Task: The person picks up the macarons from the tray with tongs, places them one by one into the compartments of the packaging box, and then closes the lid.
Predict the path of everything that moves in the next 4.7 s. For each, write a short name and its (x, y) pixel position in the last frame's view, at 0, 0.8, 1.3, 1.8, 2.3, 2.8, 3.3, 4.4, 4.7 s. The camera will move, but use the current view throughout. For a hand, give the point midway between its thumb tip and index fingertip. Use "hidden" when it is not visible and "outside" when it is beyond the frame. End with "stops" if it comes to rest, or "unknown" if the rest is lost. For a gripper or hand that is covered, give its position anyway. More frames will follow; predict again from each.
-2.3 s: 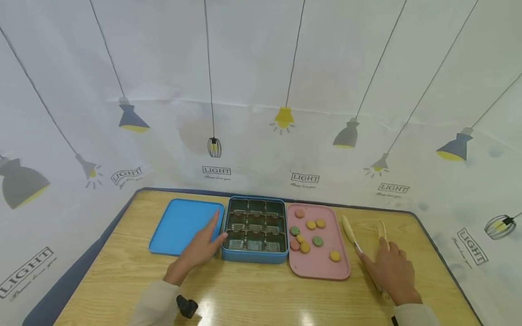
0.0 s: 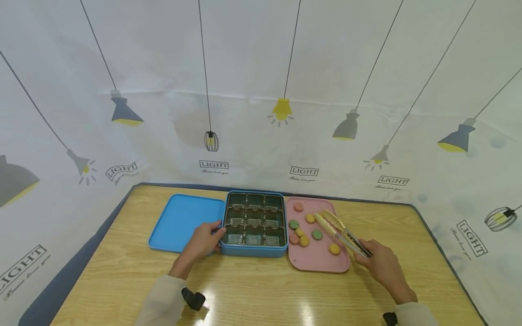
metal tongs with cream tips: (341, 235) (322, 218) (289, 214) (267, 212) (264, 211) (282, 208) (308, 215) stops
yellow macaron: (321, 217) (302, 200) (268, 198) (246, 198) (237, 206) stops
right hand: (352, 243) (334, 229) (301, 226) (281, 224) (279, 221) (294, 223) (316, 227) (323, 236) (321, 234)

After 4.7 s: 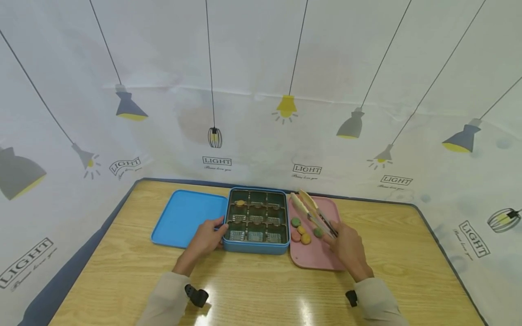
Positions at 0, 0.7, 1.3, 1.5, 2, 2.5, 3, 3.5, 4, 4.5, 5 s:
metal tongs with cream tips: (314, 215) (294, 207) (283, 209) (286, 208) (309, 214) (330, 225) (333, 231) (326, 221) (308, 214) (300, 215) (306, 215)
pink macaron: (299, 199) (276, 190) (258, 199) (257, 204) stops
yellow macaron: (312, 216) (312, 216) (312, 216) (312, 216) (312, 216) (312, 216) (312, 216) (307, 203) (287, 196) (278, 201) (274, 205)
right hand: (323, 232) (302, 223) (294, 225) (296, 226) (317, 223) (339, 236) (343, 240) (336, 231) (318, 224) (312, 224) (318, 224)

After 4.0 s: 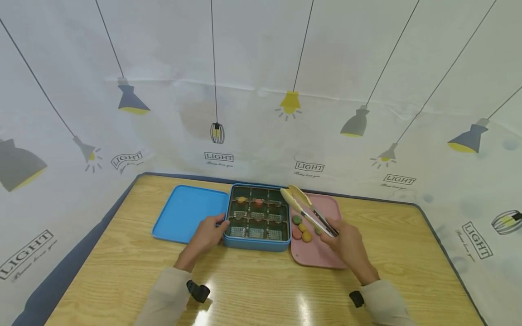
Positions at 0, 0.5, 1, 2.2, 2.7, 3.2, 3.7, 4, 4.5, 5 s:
metal tongs with cream tips: (310, 212) (302, 213) (308, 213) (321, 231) (321, 221) (308, 222) (307, 222) (315, 222) (328, 232) (331, 238)
yellow macaron: (289, 194) (279, 199) (276, 202) stops
green macaron: (297, 219) (297, 219) (297, 219) (298, 218) (296, 201) (281, 203) (276, 218) stops
right hand: (320, 222) (314, 222) (320, 223) (334, 240) (332, 230) (322, 231) (321, 231) (328, 232) (339, 240) (343, 246)

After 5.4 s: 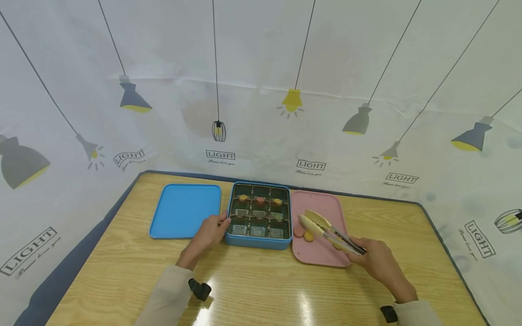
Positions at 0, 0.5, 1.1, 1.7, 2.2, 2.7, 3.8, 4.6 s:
metal tongs with cream tips: (332, 234) (319, 221) (293, 219) (287, 220) (297, 215) (318, 214) (329, 219) (342, 233)
yellow macaron: (306, 218) (292, 201) (266, 203) (260, 208) (260, 214) stops
right hand: (344, 241) (330, 230) (305, 230) (300, 229) (309, 230) (322, 222) (335, 230) (349, 242)

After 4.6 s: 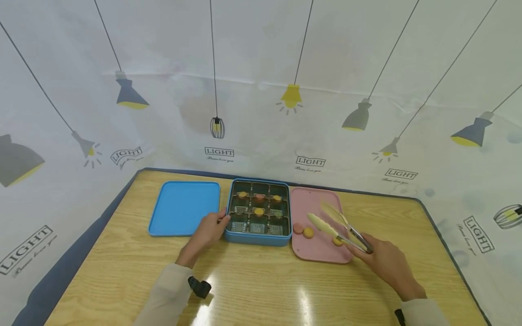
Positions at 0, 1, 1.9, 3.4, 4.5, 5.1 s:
metal tongs with cream tips: (342, 230) (341, 235) (304, 214) (274, 205) (325, 229) (325, 237)
green macaron: hidden (319, 222) (280, 202) (240, 209) stops
right hand: (348, 239) (349, 243) (313, 224) (285, 214) (333, 235) (335, 241)

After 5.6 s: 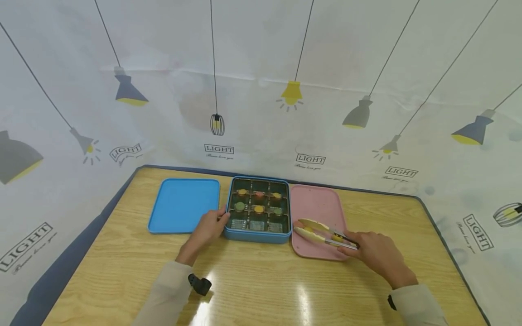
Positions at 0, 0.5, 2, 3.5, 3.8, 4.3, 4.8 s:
metal tongs with cream tips: (325, 235) (327, 230) (320, 227) (335, 238) (331, 232) (319, 226) (299, 223)
pink macaron: (299, 225) (300, 216) (277, 227) stops
yellow macaron: (308, 230) (308, 230) (308, 230) (308, 223) (304, 217) (291, 210) (271, 210)
right hand: (337, 239) (337, 234) (331, 232) (345, 243) (340, 239) (330, 232) (312, 230)

